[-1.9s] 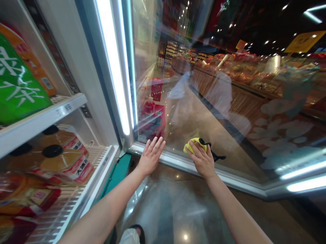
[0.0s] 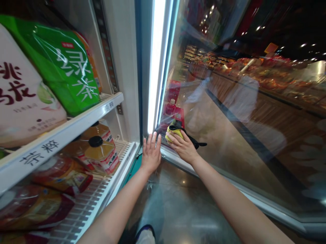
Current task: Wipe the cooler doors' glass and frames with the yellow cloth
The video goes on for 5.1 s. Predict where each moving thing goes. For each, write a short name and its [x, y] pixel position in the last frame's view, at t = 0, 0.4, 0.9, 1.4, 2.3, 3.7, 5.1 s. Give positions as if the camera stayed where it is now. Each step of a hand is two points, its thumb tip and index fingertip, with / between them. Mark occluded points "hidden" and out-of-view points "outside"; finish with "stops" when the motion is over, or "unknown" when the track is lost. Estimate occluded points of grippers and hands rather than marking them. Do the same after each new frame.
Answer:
yellow cloth with black trim: [176, 134] [169, 121] [163, 134] [169, 145] [216, 166] [319, 213] outside
left hand: [158, 151]/[161, 135] [157, 153]/[157, 138] [154, 160]/[154, 143] [161, 165]/[163, 148] [196, 180]/[211, 171] [253, 209]/[282, 204] outside
right hand: [171, 145]/[164, 140] [161, 131]/[157, 128] [160, 145]/[154, 142] [166, 157]/[161, 153] [213, 177]/[208, 174] [308, 221]/[295, 205] outside

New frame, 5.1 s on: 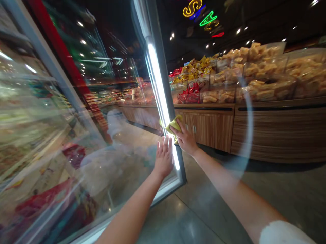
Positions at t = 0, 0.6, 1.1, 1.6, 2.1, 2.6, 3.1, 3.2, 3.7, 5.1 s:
yellow cloth with black trim: [175, 125] [183, 167] [182, 162] [183, 161] [192, 173] [202, 160] [209, 101] [210, 103] [210, 93] [203, 191]
left hand: [170, 156]/[171, 138] [175, 173]/[178, 157] [175, 169]/[181, 155] [181, 159]/[192, 148] [192, 166]/[202, 153] [186, 176]/[204, 156] [189, 164]/[197, 127] [191, 164]/[198, 126] [189, 161]/[199, 128] [192, 177]/[202, 157]
right hand: [178, 134]/[169, 126] [184, 172]/[181, 163] [181, 157]/[180, 151] [181, 165]/[183, 152] [192, 168]/[190, 158] [202, 163]/[198, 150] [207, 113]/[208, 86] [207, 109]/[206, 82] [208, 94]/[201, 76] [200, 198]/[199, 179]

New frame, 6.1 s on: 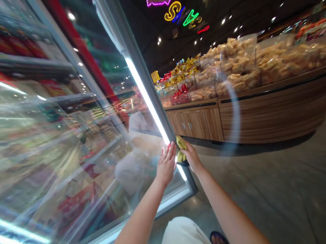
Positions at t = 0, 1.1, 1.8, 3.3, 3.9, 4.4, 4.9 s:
yellow cloth with black trim: [181, 149] [179, 139] [179, 144] [161, 161] [160, 154] [165, 149] [165, 133]
left hand: [173, 161]/[176, 147] [177, 160]/[178, 148] [170, 158]/[177, 147] [152, 179]/[153, 170] [149, 173]/[149, 162] [149, 175]/[148, 162] [154, 179]/[152, 165]
right hand: [180, 150]/[178, 140] [175, 138]/[175, 132] [176, 142]/[175, 134] [161, 171]/[154, 171] [161, 163]/[154, 163] [169, 157]/[161, 158] [168, 142]/[159, 140]

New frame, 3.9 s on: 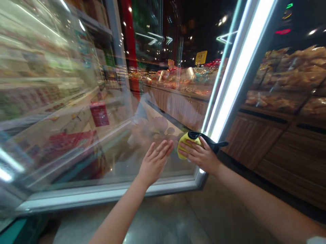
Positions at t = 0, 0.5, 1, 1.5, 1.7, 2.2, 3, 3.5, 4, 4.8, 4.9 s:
yellow cloth with black trim: [191, 144] [199, 140] [221, 120] [227, 124] [227, 147] [237, 137] hidden hidden hidden hidden hidden
glass cooler door with grey-white frame and light strips: [125, 95] [125, 95] [125, 95] [125, 95] [88, 41] [88, 26] hidden hidden hidden hidden hidden
left hand: [164, 158]/[174, 146] [164, 161]/[173, 145] [167, 169]/[174, 151] [185, 177]/[197, 157] [198, 174]/[210, 151] [214, 187]/[232, 160] unknown
right hand: [187, 155]/[178, 150] [200, 154]/[189, 150] [216, 134]/[206, 124] [227, 130]/[228, 114] [228, 134]/[222, 128] [239, 128]/[234, 129] unknown

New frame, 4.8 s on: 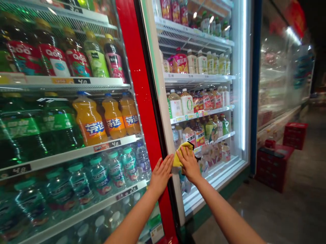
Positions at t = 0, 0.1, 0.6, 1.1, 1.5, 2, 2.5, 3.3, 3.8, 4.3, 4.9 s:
yellow cloth with black trim: [183, 153] [183, 154] [185, 153] [157, 190] [165, 186] [168, 215] [159, 218] [159, 239] [170, 239] [175, 233] [168, 231]
glass cooler door with grey-white frame and light strips: [204, 102] [193, 171] stops
left hand: [171, 172]/[175, 158] [171, 171]/[174, 158] [167, 180]/[169, 167] [139, 208]/[145, 193] [143, 208]/[147, 193] [125, 240]/[133, 222] outside/[126, 234] outside/[135, 243] outside outside outside
right hand: [185, 164]/[176, 151] [185, 165]/[176, 151] [183, 164]/[179, 150] [158, 194]/[148, 192] [160, 199]/[154, 192] [166, 228]/[163, 204] [158, 241]/[156, 209] [154, 239]/[165, 223] [169, 232]/[180, 223] [172, 232]/[182, 221] [164, 234]/[177, 220]

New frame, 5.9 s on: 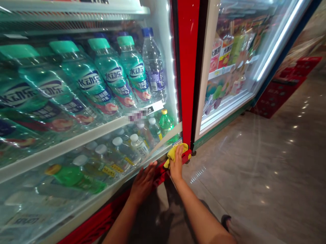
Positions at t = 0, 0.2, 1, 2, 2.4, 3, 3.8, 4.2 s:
yellow cloth with black trim: [176, 153] [171, 156] [175, 149] [181, 136] [185, 126] [176, 136] [163, 149] [162, 143]
left hand: [148, 180]/[157, 166] [145, 184]/[155, 170] [133, 192]/[143, 177] [153, 170]/[159, 157] [158, 163]/[161, 149] [156, 166]/[159, 153] [135, 186]/[138, 174] [126, 193]/[129, 181]
right hand: [170, 156]/[177, 143] [165, 160]/[174, 148] [170, 148]/[183, 140] [175, 137]/[185, 125] [181, 124]/[190, 112] [170, 141]/[179, 127] [153, 158]/[164, 144] [158, 155]/[163, 138]

